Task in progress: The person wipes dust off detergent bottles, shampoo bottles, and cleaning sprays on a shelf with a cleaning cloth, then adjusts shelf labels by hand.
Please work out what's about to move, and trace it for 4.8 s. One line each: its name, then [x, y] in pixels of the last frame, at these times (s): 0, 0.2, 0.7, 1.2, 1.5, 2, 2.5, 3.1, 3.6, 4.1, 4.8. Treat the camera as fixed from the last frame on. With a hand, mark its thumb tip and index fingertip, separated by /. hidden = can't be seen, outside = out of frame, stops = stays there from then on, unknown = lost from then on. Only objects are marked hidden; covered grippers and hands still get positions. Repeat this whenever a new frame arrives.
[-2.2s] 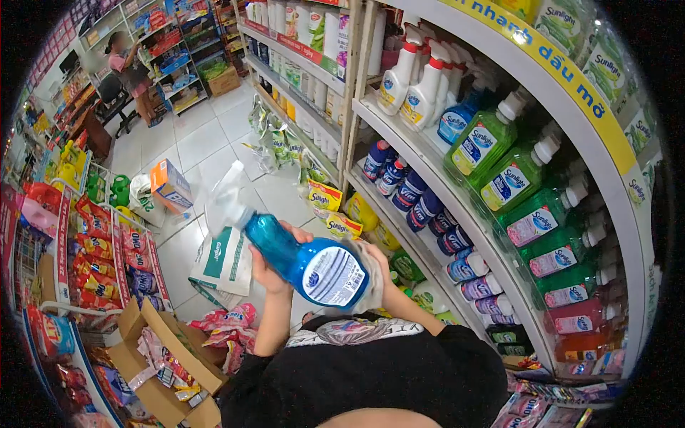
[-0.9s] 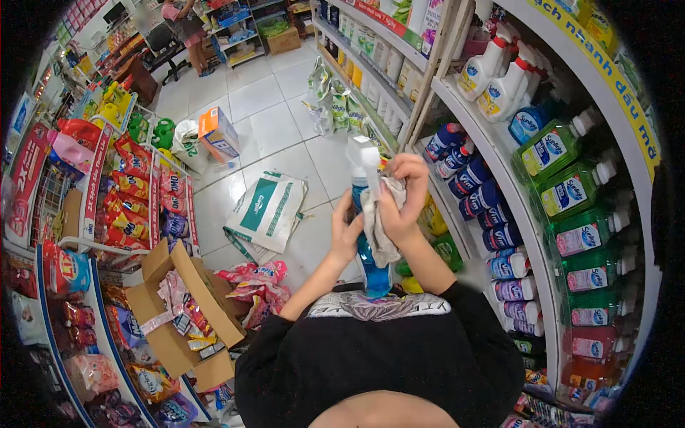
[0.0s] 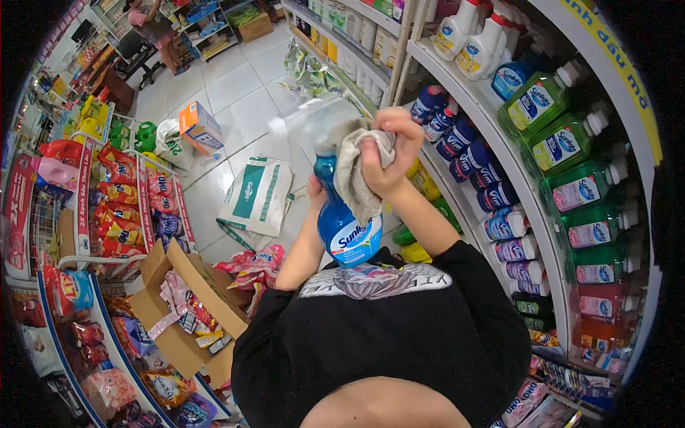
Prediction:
blue Sunlight spray bottle: [342, 203] [342, 206] [329, 236] [297, 223] [295, 223] [290, 233] [290, 240] [292, 244] [304, 244] [343, 231] [497, 93]
grey-white cleaning cloth: [361, 171] [389, 132] [362, 190] [360, 171] [352, 195] [345, 206] [335, 216] [359, 169] [328, 194] [388, 190] [450, 152]
small white sticker: [335, 119] [336, 123] [323, 142] [311, 161] [310, 164] [307, 186] [302, 167] hidden hidden hidden hidden
left hand: [297, 176]/[345, 141] [301, 199]/[346, 157] [325, 233]/[349, 188] [287, 227]/[309, 180] [287, 224]/[304, 182] [286, 237]/[301, 194] [282, 244]/[298, 195] [285, 250]/[303, 204] [296, 248]/[314, 207] [332, 218]/[364, 210] [499, 105]/[512, 84]
right hand: [367, 138]/[390, 124] [416, 105]/[439, 89] [317, 160]/[333, 166] [357, 158]/[341, 145] [337, 174]/[322, 169] [324, 189]/[317, 184] [312, 184]/[311, 173] [349, 137]/[347, 133] [321, 195]/[323, 179] [405, 152]/[373, 164] [458, 121]/[468, 111]

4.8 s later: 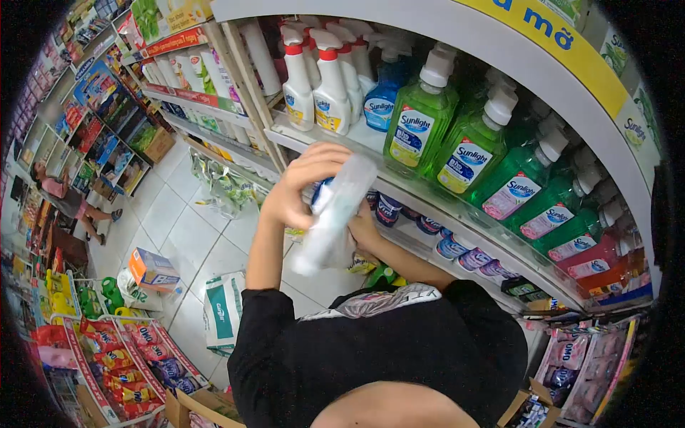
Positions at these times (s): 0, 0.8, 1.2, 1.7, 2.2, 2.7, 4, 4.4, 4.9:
blue Sunlight spray bottle: [330, 209] [389, 153] [368, 160] [322, 99] [374, 105] [372, 114] stops
grey-white cleaning cloth: [342, 248] [334, 182] [339, 214] [343, 207] [393, 265] [429, 312] [403, 322] [378, 336] [367, 326]
left hand: [338, 223]/[347, 176] [431, 192]/[427, 180] [411, 208]/[421, 183] [335, 88]/[287, 71] [383, 78]/[358, 64] [383, 91]/[360, 72] [302, 298]/[295, 298] [263, 285]/[258, 286] [253, 305]/[251, 308]
right hand: [334, 212]/[345, 186] [321, 149]/[328, 139] [310, 195]/[309, 173] [316, 201]/[314, 186] [392, 239]/[392, 235] [438, 292]/[434, 294] [403, 304]/[408, 302] [394, 327]/[386, 334] [371, 308]/[375, 314]

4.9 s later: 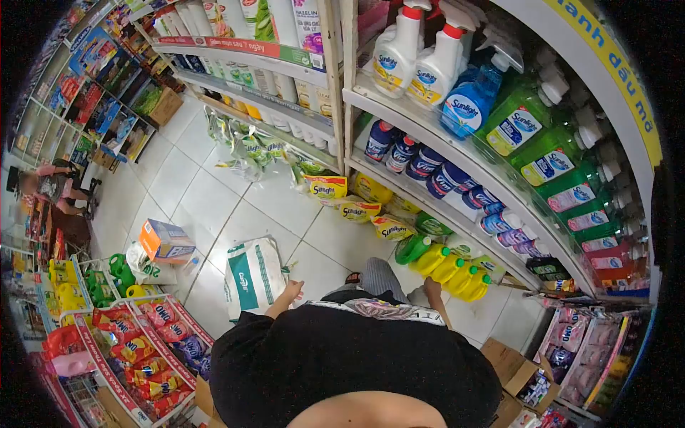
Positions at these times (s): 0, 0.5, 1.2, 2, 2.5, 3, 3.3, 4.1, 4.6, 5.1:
grey-white cleaning cloth: [420, 296] [366, 177] [297, 101] [299, 98] [299, 101] [300, 100] [307, 100] [304, 109] stops
left hand: [303, 280]/[298, 282] [327, 225]/[324, 229] [267, 190]/[268, 195] [289, 61]/[290, 44] stops
right hand: [425, 279]/[426, 285] [363, 167]/[364, 156] [305, 79]/[322, 66] [314, 81]/[324, 67] [308, 81]/[326, 66] [308, 77]/[324, 66] [321, 70]/[326, 67] [313, 78]/[324, 65] [309, 73]/[326, 67] [314, 76]/[326, 68]

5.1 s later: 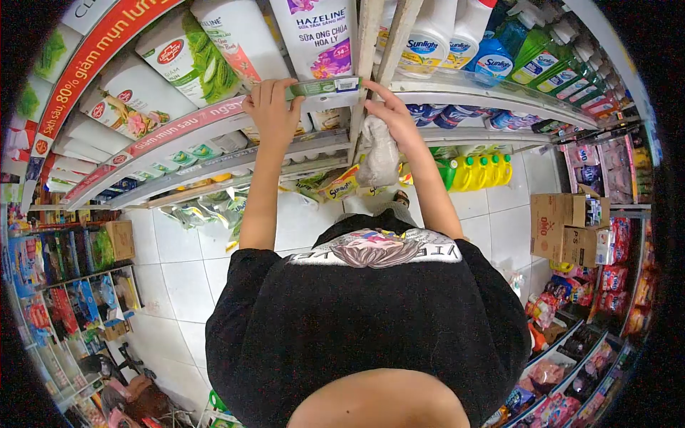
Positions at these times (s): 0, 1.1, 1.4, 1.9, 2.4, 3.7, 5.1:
grey-white cleaning cloth: [378, 152] [347, 156] [356, 146] [377, 129] [364, 121] [371, 124] [365, 114]
red and green shelf label strip: [190, 121] [184, 126] [184, 127] [179, 129] [166, 130] [178, 128] [185, 124]
left hand: [302, 99]/[293, 82] [297, 80]/[289, 80] [299, 78]/[289, 80] [299, 79]/[288, 81] stops
right hand: [366, 104]/[362, 85] [323, 128]/[355, 83] [328, 106]/[346, 95] [359, 85]/[369, 92] [355, 81]/[363, 85] [357, 87]/[361, 87] [366, 79]/[369, 75]

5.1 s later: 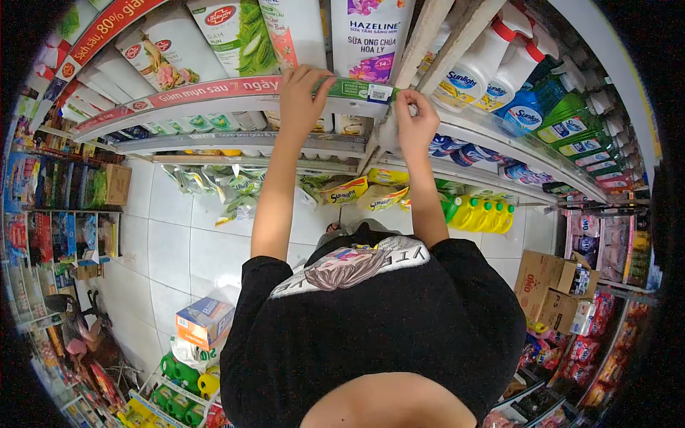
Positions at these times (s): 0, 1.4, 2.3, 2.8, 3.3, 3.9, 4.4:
grey-white cleaning cloth: [390, 131] [495, 125] [568, 175] [512, 144] [495, 142] [573, 182] [557, 177]
left hand: [332, 81]/[329, 78] [416, 109]/[409, 95] [470, 119]/[474, 110] [464, 121]/[470, 110] [459, 122]/[465, 112] [460, 119]/[462, 116] [457, 122]/[459, 117]
right hand: [401, 97]/[404, 94] [470, 112]/[482, 111] [571, 173]/[573, 172] [510, 142]/[513, 145] [492, 154]/[495, 146] [573, 188]/[578, 182] [557, 173]/[561, 169]

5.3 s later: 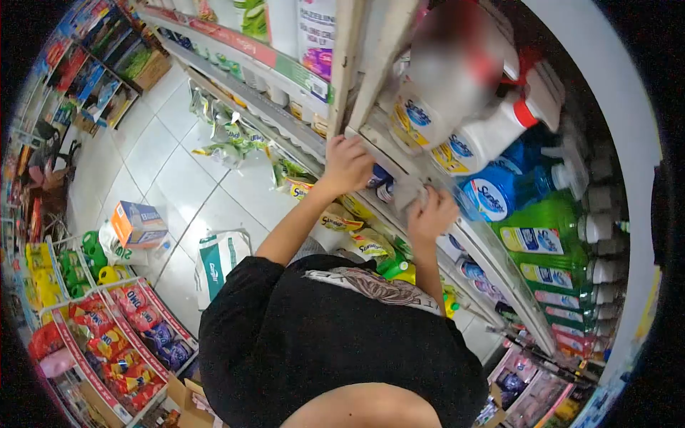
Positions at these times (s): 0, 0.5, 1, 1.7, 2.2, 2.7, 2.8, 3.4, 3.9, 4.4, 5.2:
grey-white cleaning cloth: [409, 194] [392, 177] [334, 130] [326, 126] [372, 154] [367, 152] [370, 153] [458, 238] [471, 259] [440, 223] [347, 170]
left hand: [365, 160]/[371, 156] [248, 63]/[244, 60] [249, 66]/[245, 62] [252, 69]/[246, 62] [254, 69]/[246, 63] [252, 64]/[248, 63] [256, 66]/[250, 64] [254, 58]/[249, 62] [247, 58]/[250, 61] [248, 58]/[249, 60] [245, 63]/[245, 66]
right hand: [417, 198]/[426, 187] [408, 171]/[421, 171] [348, 130]/[360, 126] [343, 124]/[354, 118] [388, 152]/[401, 150] [380, 151]/[392, 146] [381, 154]/[391, 148] [468, 240]/[480, 239] [491, 262]/[500, 264] [455, 224]/[465, 221] [364, 163]/[373, 157]

